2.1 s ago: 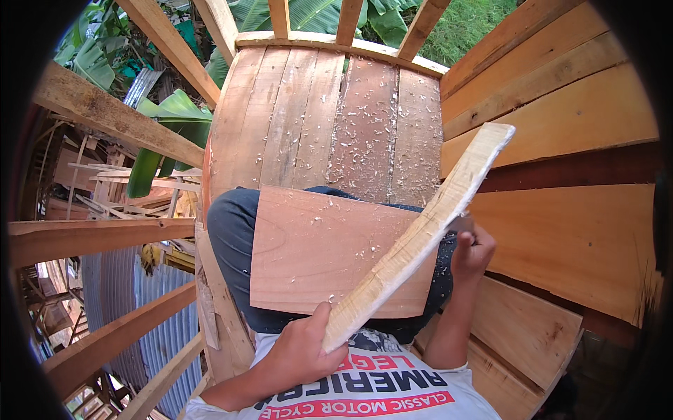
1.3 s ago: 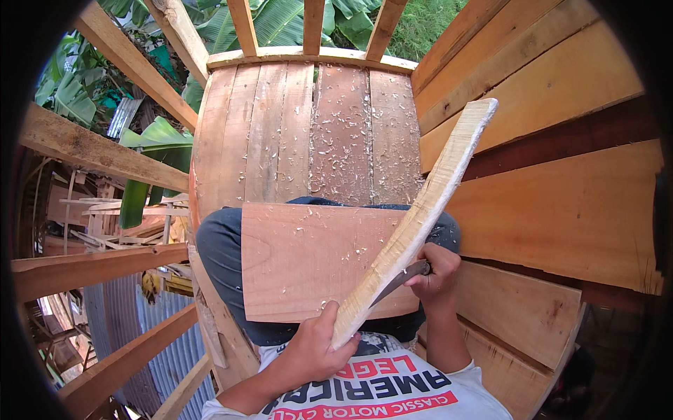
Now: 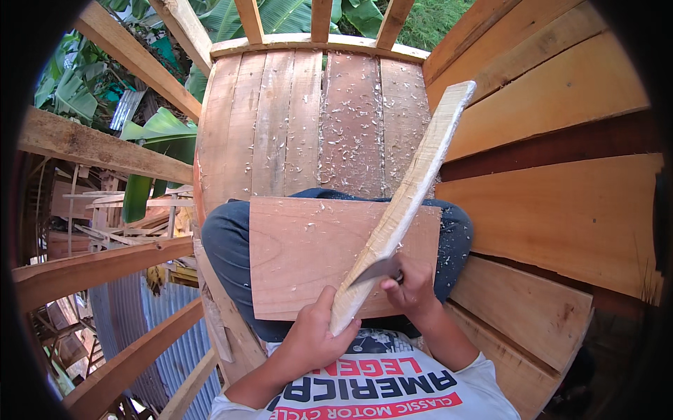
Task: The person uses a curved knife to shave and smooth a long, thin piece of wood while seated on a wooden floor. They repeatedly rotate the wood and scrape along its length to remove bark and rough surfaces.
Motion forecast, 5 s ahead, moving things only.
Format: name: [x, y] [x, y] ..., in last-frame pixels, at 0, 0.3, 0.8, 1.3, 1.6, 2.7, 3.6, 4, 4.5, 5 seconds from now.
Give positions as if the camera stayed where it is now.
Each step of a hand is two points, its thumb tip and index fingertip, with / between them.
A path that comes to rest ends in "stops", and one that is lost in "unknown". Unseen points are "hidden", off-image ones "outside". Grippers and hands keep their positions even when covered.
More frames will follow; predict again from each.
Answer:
long pale wooden slat: [406, 204] [405, 191] [409, 189] [395, 192] [409, 207] [420, 215] [402, 209] [413, 206] [410, 212] [400, 220]
curved knife: [383, 269] [370, 280] [402, 242] [392, 234] [422, 219] [381, 292] [407, 245] [373, 294] [431, 220] [405, 241]
left hand: [357, 320]/[339, 303] [358, 319]/[341, 300] [354, 317]/[339, 295] [351, 314]/[336, 291] [351, 325]/[342, 306] [351, 324]/[341, 304] [348, 318]/[339, 298] [356, 319]/[348, 302] [352, 331]/[350, 309] [356, 331]/[351, 318]
right hand: [373, 279]/[393, 271] [381, 263]/[398, 261] [396, 248]/[407, 256] [385, 255]/[394, 264] [406, 235]/[408, 252] [393, 273]/[411, 273] [394, 264]/[415, 267] [386, 272]/[411, 271] [416, 241]/[423, 251] [395, 262]/[416, 261]

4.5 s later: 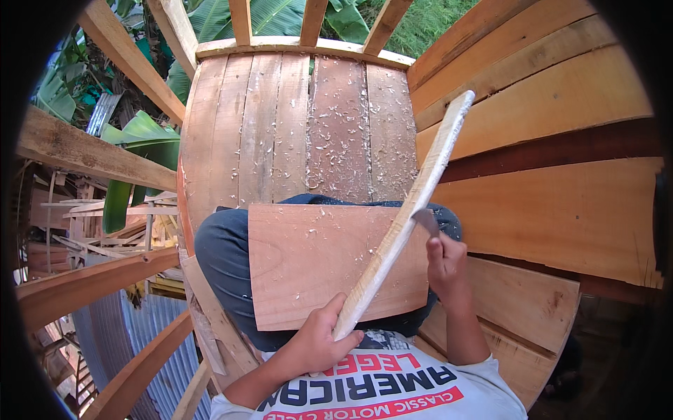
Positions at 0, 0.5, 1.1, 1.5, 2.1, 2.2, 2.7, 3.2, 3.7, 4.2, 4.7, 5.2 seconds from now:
long pale wooden slat: [410, 215] [399, 223] [396, 209] [391, 199] [384, 189] [382, 189] [436, 225] [416, 219] [389, 205] [414, 230] [389, 204] [400, 221]
curved knife: [429, 223] [405, 243] [380, 275] [426, 196] [371, 262] [370, 257] [494, 181] [454, 189] [382, 249] [445, 212] [392, 230] [426, 195]
left hand: [360, 334]/[356, 312] [364, 333]/[357, 321] [367, 328]/[359, 313] [367, 324]/[357, 308] [370, 320]/[365, 298] [367, 317]/[364, 294] [372, 346]/[372, 330] [360, 340]/[359, 324] [353, 331]/[352, 316] [355, 340]/[356, 325] [348, 337]/[347, 321] [345, 340]/[345, 323]
right hand: [417, 242]/[421, 252] [398, 264]/[415, 262] [395, 270]/[405, 264] [420, 228]/[414, 238] [384, 270]/[397, 269] [385, 266]/[396, 268] [480, 198]/[479, 212] [458, 199]/[457, 213] [414, 233]/[418, 242] [440, 221]/[439, 225] [428, 217]/[427, 218] [432, 207]/[432, 208]

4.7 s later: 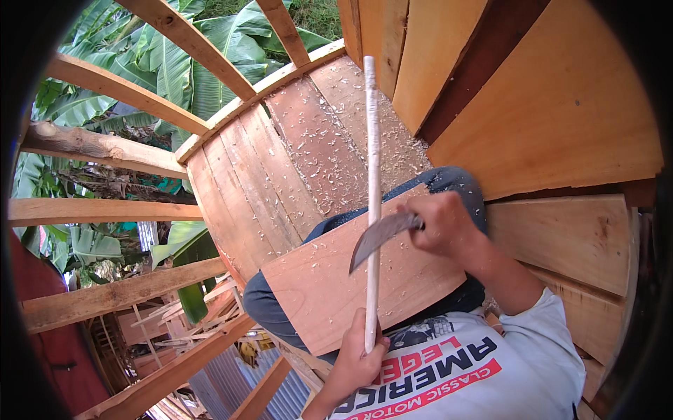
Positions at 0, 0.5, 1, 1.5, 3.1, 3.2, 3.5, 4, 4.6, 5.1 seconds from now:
long pale wooden slat: [374, 205] [395, 213] [383, 225] [372, 217] [294, 199] [296, 199] [309, 204] [354, 206] [339, 228] [344, 234]
curved knife: [384, 230] [401, 177] [391, 188] [378, 242] [387, 128] [390, 125] [400, 142] [379, 223] [368, 224] [365, 210]
left hand: [386, 343]/[380, 329] [386, 346]/[379, 331] [383, 350]/[374, 341] [378, 351]/[372, 337] [368, 280]/[367, 253] [369, 279]/[369, 252] [377, 287]/[380, 258] [395, 320]/[393, 299] [371, 326]/[371, 310] [374, 335]/[369, 317]
right hand: [413, 198]/[415, 198] [413, 185]/[416, 185] [408, 193]/[408, 190] [398, 211]/[401, 207] [391, 152]/[404, 161] [393, 150]/[404, 160] [408, 162]/[407, 169] [386, 230]/[403, 211] [369, 238]/[396, 227] [368, 236]/[401, 221]

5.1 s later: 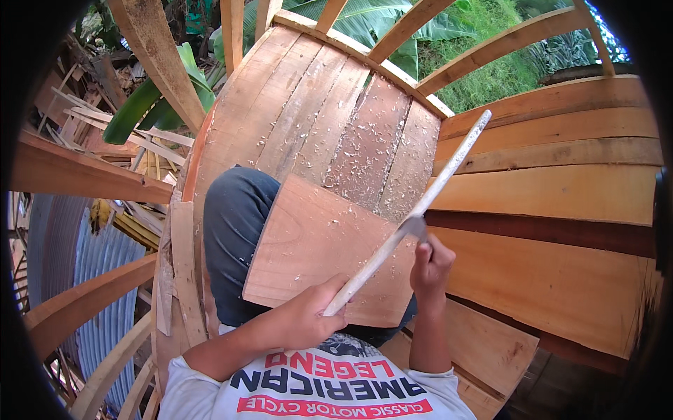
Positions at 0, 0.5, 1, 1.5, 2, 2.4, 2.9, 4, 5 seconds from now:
long pale wooden slat: [405, 229] [412, 224] [426, 231] [426, 237] [424, 243] [413, 239] [390, 199] [404, 201] [402, 244]
curved knife: [415, 228] [386, 270] [392, 284] [428, 248] [466, 212] [393, 269] [455, 215] [375, 263] [426, 243]
left hand: [343, 319]/[351, 302] [344, 315]/[346, 289] [352, 324]/[351, 300] [350, 333]/[351, 304] [341, 338]/[350, 319] [331, 340]/[342, 316] [329, 318]/[332, 291] [337, 306]/[347, 285] [331, 343]/[342, 318]
right hand: [411, 246]/[419, 256] [392, 268]/[403, 272] [395, 281]/[404, 280] [417, 257]/[417, 262] [452, 228]/[437, 242] [405, 265]/[405, 264] [435, 232]/[431, 245] [406, 264]/[406, 269] [432, 258]/[431, 266]

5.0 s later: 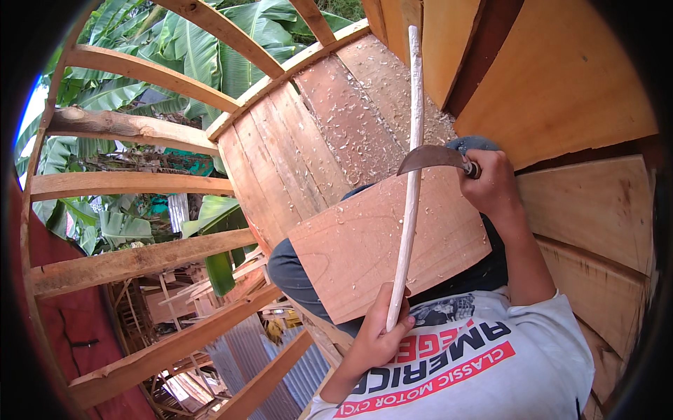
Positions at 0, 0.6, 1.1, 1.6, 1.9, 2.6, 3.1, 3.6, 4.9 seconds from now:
long pale wooden slat: [413, 184] [396, 171] [378, 169] [371, 181] [370, 194] [243, 222] [301, 291] [314, 281] [343, 257]
curved knife: [439, 156] [417, 215] [394, 236] [401, 197] [422, 129] [420, 219] [469, 178] [446, 166] [483, 118]
left hand: [411, 321]/[409, 292] [407, 307]/[399, 279] [390, 297]/[374, 271] [384, 303]/[360, 276] [380, 318]/[362, 294] [381, 291]/[356, 244] [401, 268]/[362, 244] [395, 264]/[353, 236] [339, 296]/[312, 289]
right hand: [458, 163]/[467, 170] [445, 179]/[455, 183] [429, 219]/[430, 216] [434, 181]/[439, 180] [448, 145]/[455, 149] [406, 242]/[435, 254] [437, 251]/[446, 247] [424, 237]/[438, 230] [473, 149]/[479, 171]

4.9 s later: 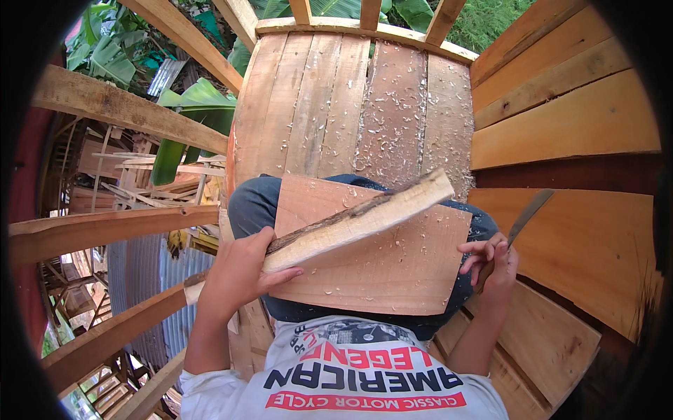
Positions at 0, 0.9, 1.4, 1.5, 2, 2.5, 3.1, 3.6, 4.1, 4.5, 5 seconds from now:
long pale wooden slat: [321, 236] [339, 244] [343, 256] [342, 257] [347, 258] [346, 263] [358, 260] [360, 258] [363, 259] [363, 262] [355, 251]
curved knife: [523, 220] [346, 276] [364, 275] [353, 277] [352, 286] [470, 193] [500, 192] [376, 276] [462, 229] [479, 176] [364, 272]
left hand: [293, 272]/[270, 248] [312, 317]/[286, 307] [317, 328]/[288, 314] [315, 328]/[290, 315] [316, 326]/[297, 309] [313, 330]/[293, 315] [317, 328]/[303, 314] [319, 325]/[310, 315] [314, 326]/[313, 320] [317, 330]/[314, 320] [308, 316]/[306, 331]
right hand: [499, 235]/[487, 252] [362, 286]/[391, 287] [383, 279]/[410, 282] [370, 289]/[396, 288] [369, 292]/[401, 292] [468, 218]/[480, 241] [493, 209]/[502, 235] [384, 283]/[422, 276] [451, 242]/[471, 258] [472, 204]/[486, 227] [374, 284]/[412, 279]

